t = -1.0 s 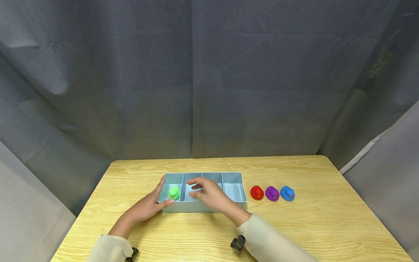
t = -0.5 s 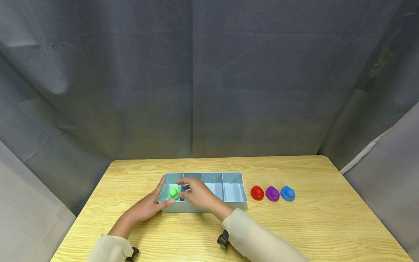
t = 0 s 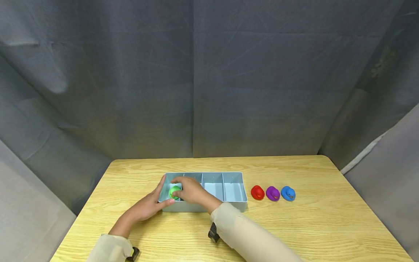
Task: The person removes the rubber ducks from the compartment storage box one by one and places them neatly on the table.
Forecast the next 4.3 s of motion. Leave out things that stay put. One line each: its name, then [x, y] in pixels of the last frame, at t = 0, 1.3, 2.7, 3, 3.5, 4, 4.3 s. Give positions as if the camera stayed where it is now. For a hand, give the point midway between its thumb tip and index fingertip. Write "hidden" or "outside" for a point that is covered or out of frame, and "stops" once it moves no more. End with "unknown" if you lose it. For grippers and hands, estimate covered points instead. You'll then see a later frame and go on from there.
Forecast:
green rubber duck: [175, 192] [174, 192] [177, 177] [181, 177] [195, 178] [210, 180] [219, 181]
right hand: [179, 186] [178, 189] [185, 173] [189, 173] [201, 176] [216, 178] [226, 178]

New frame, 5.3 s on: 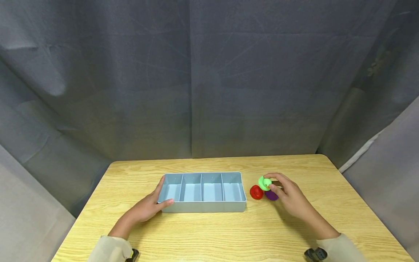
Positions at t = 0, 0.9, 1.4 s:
green rubber duck: [264, 183] [301, 189] [301, 193]
right hand: [271, 180] [306, 184] [305, 188]

